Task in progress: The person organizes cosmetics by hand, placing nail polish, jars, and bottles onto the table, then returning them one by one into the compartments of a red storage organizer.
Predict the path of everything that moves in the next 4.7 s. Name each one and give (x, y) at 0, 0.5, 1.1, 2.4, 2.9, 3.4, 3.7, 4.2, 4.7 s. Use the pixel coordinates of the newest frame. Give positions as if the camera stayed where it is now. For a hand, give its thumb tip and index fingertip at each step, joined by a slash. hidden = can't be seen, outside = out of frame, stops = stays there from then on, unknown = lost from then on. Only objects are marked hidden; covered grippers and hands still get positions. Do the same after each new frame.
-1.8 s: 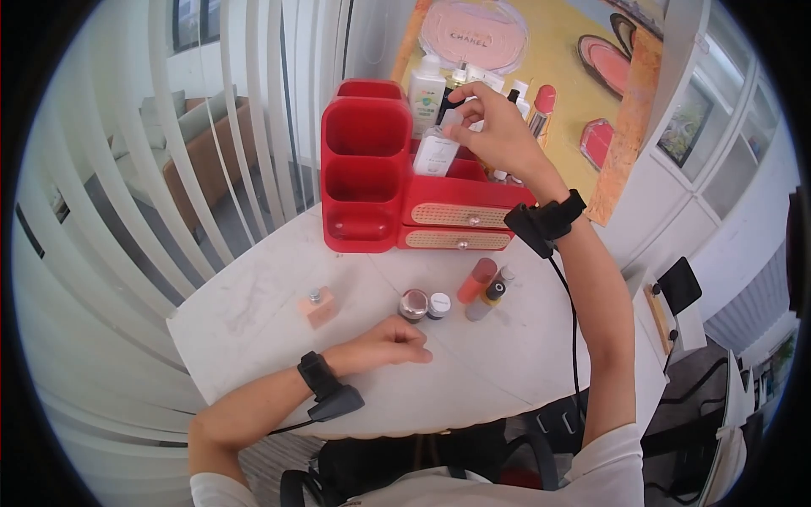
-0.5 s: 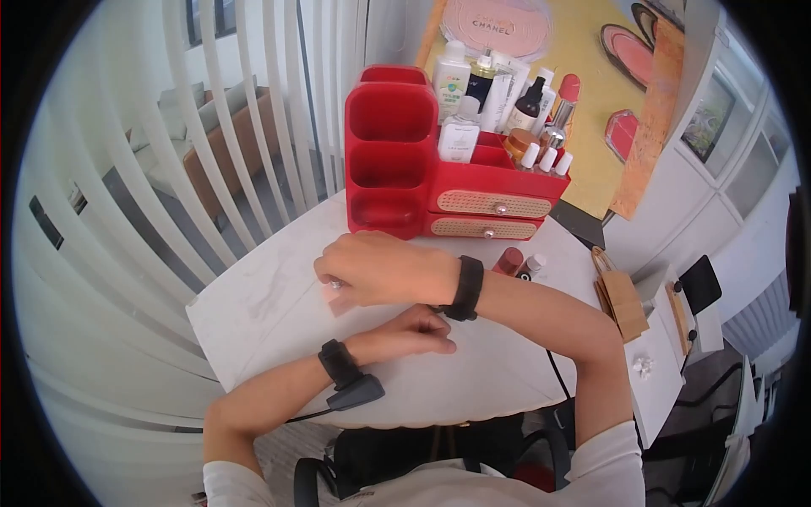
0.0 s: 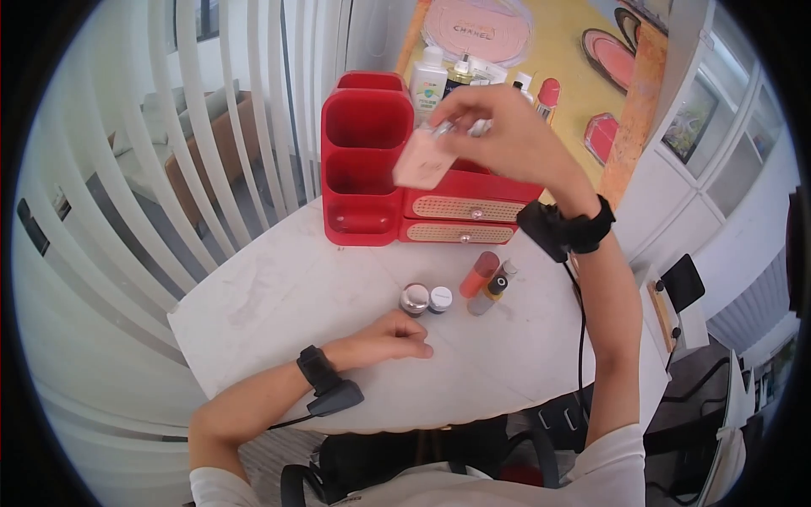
clear bottle with white label: (433, 140) (433, 140) (433, 140) (436, 119) (431, 126) stops
square peach foundation bottle: (423, 160) (460, 149) (470, 158) (471, 158) (471, 158) (470, 157) (480, 115) (459, 135) (460, 139)
right hand: (445, 141)/(439, 125) (482, 132)/(478, 121) (481, 146)/(479, 135) (447, 112)/(450, 82) (448, 113)/(453, 85) (481, 150)/(478, 132) (495, 100)/(498, 77) (466, 123)/(472, 107) (436, 102)/(456, 86)

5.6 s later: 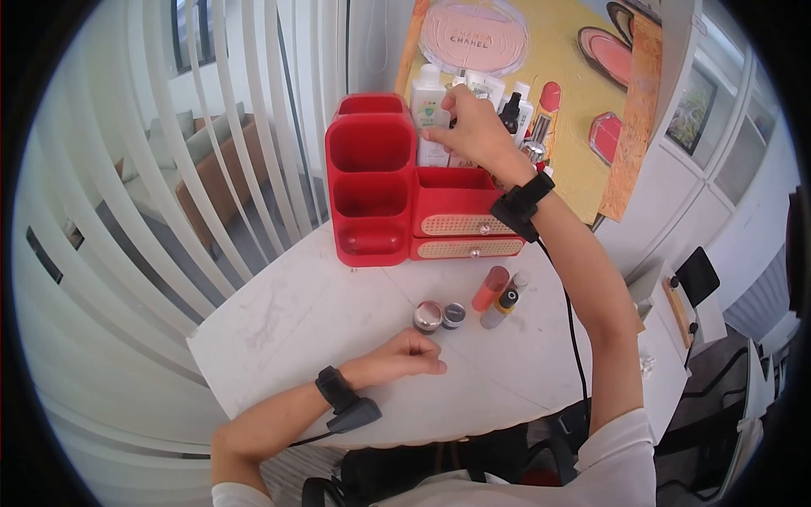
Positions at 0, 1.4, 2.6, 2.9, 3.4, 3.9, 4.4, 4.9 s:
white bottle with silver cap: (518, 281) (521, 170) (433, 163) stops
coral orange bottle: (490, 289) (490, 289) (490, 289) (487, 291) (492, 215) (460, 172) stops
right hand: (430, 131)/(449, 110) (529, 164)/(532, 121) (508, 303)/(516, 262) (491, 302)/(502, 268) (506, 196)/(513, 171) (466, 161)/(472, 143) (505, 241)/(512, 209) (500, 320)/(503, 283)

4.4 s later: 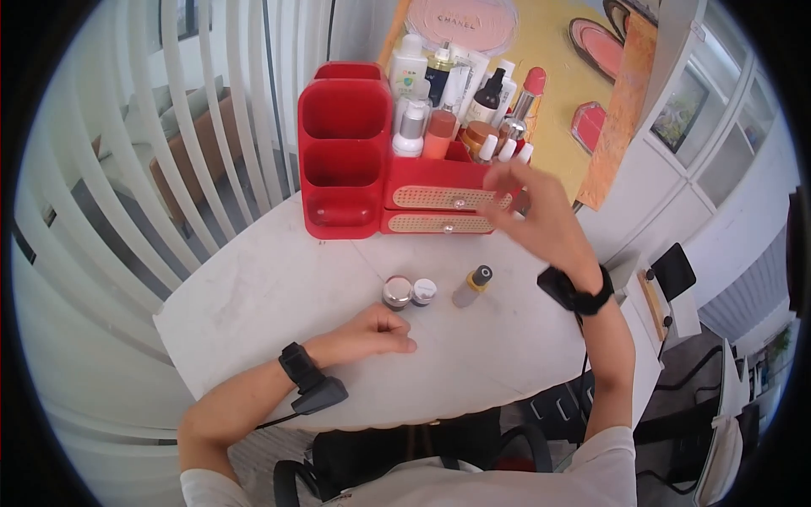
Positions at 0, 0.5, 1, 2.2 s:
yellow-gray bottle with black cap: (473, 286) (472, 285) (479, 125) (460, 139)
right hand: (482, 213)/(492, 180) (474, 298)/(478, 260) (487, 125)/(510, 99) (409, 308)/(404, 289)

